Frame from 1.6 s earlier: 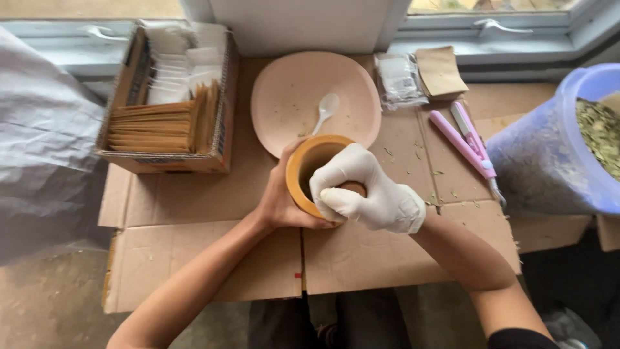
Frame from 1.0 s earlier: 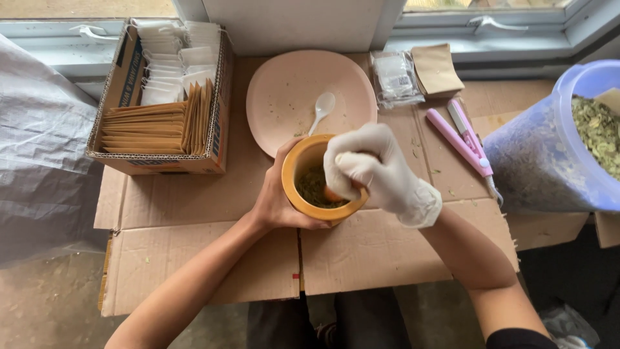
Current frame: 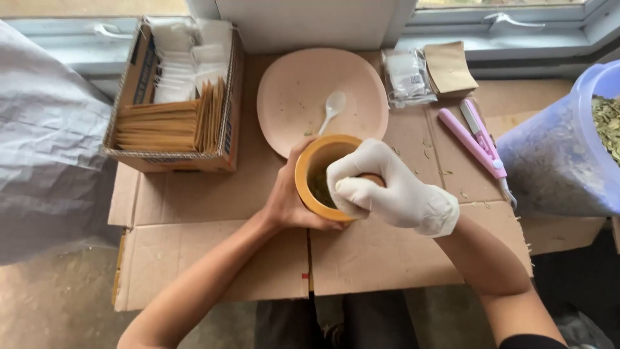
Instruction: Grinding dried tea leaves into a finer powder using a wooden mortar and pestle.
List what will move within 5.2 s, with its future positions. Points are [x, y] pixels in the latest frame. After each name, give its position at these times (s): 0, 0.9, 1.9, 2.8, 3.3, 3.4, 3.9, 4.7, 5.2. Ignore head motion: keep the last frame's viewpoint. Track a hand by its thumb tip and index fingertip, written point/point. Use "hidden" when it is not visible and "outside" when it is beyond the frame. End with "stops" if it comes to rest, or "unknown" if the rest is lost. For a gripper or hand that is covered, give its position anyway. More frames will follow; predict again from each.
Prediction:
wooden pestle: [361, 187] [347, 188] [344, 179] [349, 198] [344, 199] [351, 192] [340, 191] [354, 167] [351, 192]
right hand: [336, 187]/[336, 207] [315, 183]/[334, 213] [355, 152]/[370, 194] [341, 172]/[360, 200] [341, 176]/[358, 204] [354, 156]/[364, 187] [361, 176]/[373, 211] [380, 127]/[376, 167] [347, 160]/[354, 190]

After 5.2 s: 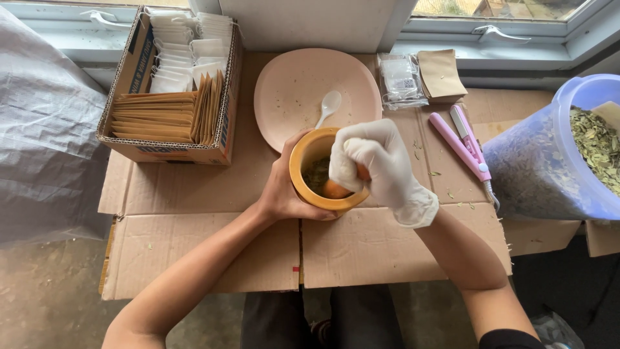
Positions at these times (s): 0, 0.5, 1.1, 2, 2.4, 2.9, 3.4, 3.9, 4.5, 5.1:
wooden pestle: [345, 182] [344, 183] [350, 179] [344, 176] [344, 166] [337, 156] [353, 156] [346, 163] [349, 170] [357, 161]
right hand: [342, 152]/[347, 181] [330, 160]/[342, 188] [342, 138]/[349, 177] [319, 171]/[325, 181] [321, 152]/[326, 105] [307, 147]/[308, 116] [316, 168]/[329, 158] [314, 181]/[340, 182] [311, 179]/[338, 184] [338, 147]/[355, 151]

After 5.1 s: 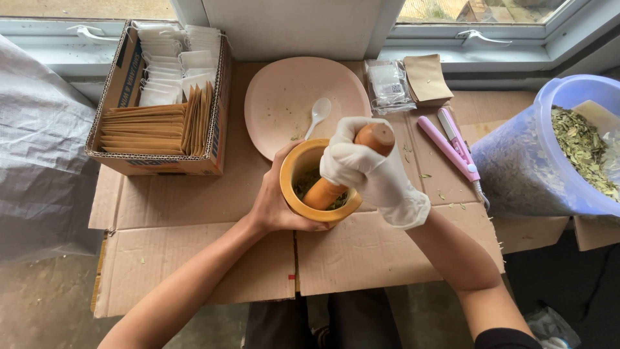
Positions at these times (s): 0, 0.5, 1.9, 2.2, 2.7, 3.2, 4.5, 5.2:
wooden pestle: [347, 168] [328, 195] [333, 175] [340, 165] [326, 181] [325, 179] [314, 188] [310, 185]
right hand: [328, 154]/[345, 158] [293, 203]/[312, 207] [315, 129]/[334, 159] [306, 151]/[340, 190] [298, 140]/[322, 174] [308, 124]/[327, 158] [306, 151]/[331, 181] [304, 142]/[327, 172]

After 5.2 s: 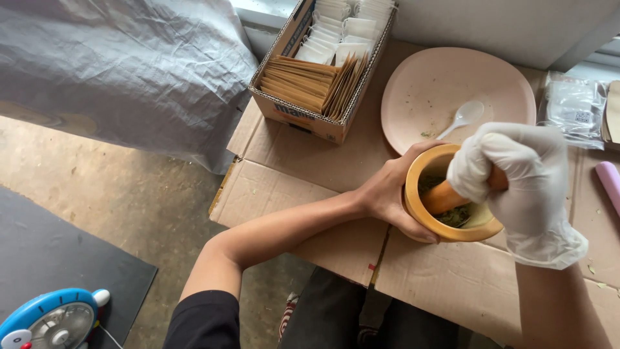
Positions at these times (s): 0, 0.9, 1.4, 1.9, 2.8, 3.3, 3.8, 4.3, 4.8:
wooden pestle: [462, 189] [468, 189] [454, 183] [456, 150] [470, 197] [461, 195] [470, 195] [489, 199] [482, 182]
left hand: [431, 240]/[445, 143] [432, 240]/[444, 139] [432, 238]/[442, 140] [405, 221]/[403, 149] [436, 240]/[449, 137] [437, 235]/[443, 135] [439, 235]/[444, 134] [437, 235]/[442, 133] [447, 236]/[443, 129]
right hand: [478, 140]/[491, 182] [476, 143]/[485, 180] [464, 135]/[470, 174] [425, 121]/[445, 160] [465, 144]/[474, 186] [456, 152]/[468, 197] [488, 150]/[490, 193] [546, 156]/[526, 193] [523, 124]/[509, 157]

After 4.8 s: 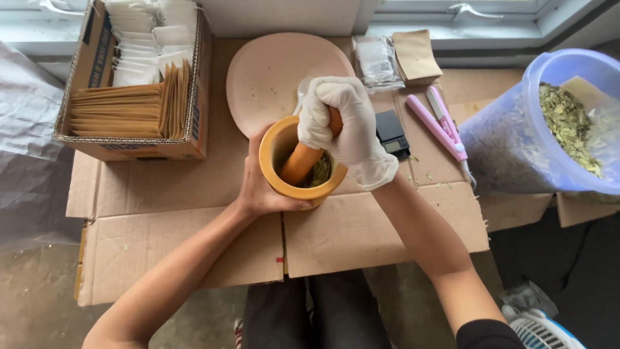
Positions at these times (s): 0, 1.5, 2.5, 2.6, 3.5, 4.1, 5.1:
wooden pestle: [311, 148] [304, 143] [308, 165] [300, 159] [316, 163] [292, 160] [294, 160]
right hand: [316, 90]/[321, 120] [305, 91]/[313, 129] [304, 118]/[307, 155] [289, 113]/[293, 146] [311, 112]/[318, 147] [266, 141]/[281, 174] [281, 120]/[293, 149]

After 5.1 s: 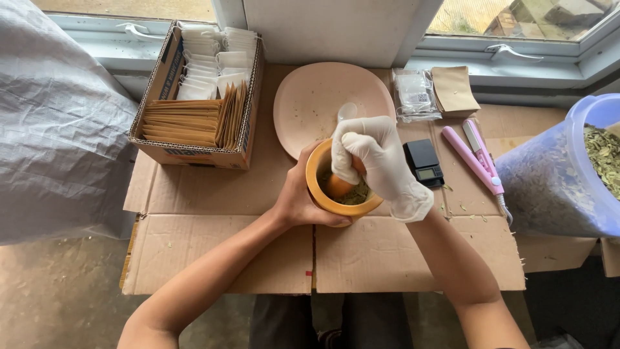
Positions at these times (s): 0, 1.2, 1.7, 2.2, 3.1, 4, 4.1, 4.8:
wooden pestle: [347, 176] [352, 180] [348, 179] [347, 192] [351, 174] [352, 182] [349, 169] [348, 192]
left hand: [349, 221]/[326, 136] [350, 220]/[314, 128] [341, 225]/[329, 134] [341, 225]/[329, 139] [345, 224]/[332, 141] [344, 223]/[329, 145] stops
right hand: [339, 139]/[345, 167] [336, 150]/[347, 176] [346, 141]/[353, 165] [334, 169]/[349, 196] [330, 154]/[338, 183] [338, 151]/[353, 179] [343, 136]/[350, 166] [322, 176]/[337, 202]

